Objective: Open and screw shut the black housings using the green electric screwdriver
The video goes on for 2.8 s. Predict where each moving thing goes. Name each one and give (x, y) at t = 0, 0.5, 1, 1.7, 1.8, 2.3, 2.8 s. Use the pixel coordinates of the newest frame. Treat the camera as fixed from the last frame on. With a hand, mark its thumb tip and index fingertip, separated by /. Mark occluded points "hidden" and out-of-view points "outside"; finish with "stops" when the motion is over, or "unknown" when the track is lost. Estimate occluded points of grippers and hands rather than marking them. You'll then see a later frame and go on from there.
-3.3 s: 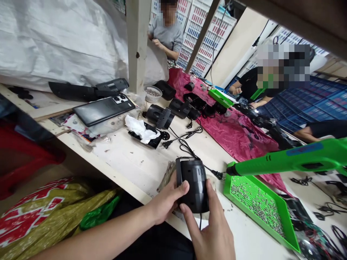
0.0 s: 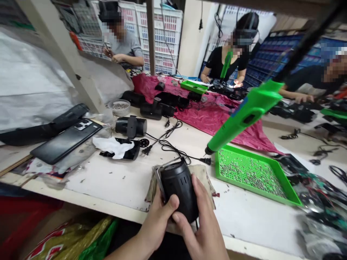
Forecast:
left hand: (177, 193)/(175, 176) (176, 201)/(180, 176) (173, 196)/(178, 172) (188, 185)/(182, 172) (185, 179)/(181, 171) (188, 176)/(180, 169) (190, 178)/(176, 166)
right hand: (179, 211)/(193, 180) (179, 205)/(196, 177) (181, 205)/(195, 176) (175, 215)/(198, 176) (173, 216)/(195, 173) (183, 208)/(196, 173) (185, 206)/(198, 174)

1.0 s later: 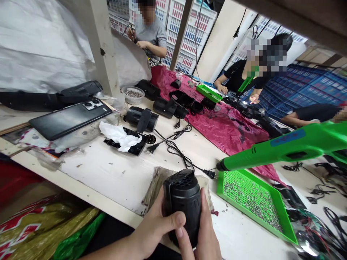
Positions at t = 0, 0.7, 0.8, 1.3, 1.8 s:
black plastic housing with power cord: (183, 206) (186, 203) (184, 197) (186, 198) (187, 198)
left hand: (183, 213)/(185, 183) (198, 203)/(189, 183) (195, 194)/(187, 181) (198, 192)/(187, 179) (201, 195)/(183, 174)
right hand: (183, 220)/(203, 191) (173, 228)/(209, 194) (171, 229)/(205, 190) (182, 222)/(207, 190) (184, 219)/(209, 191)

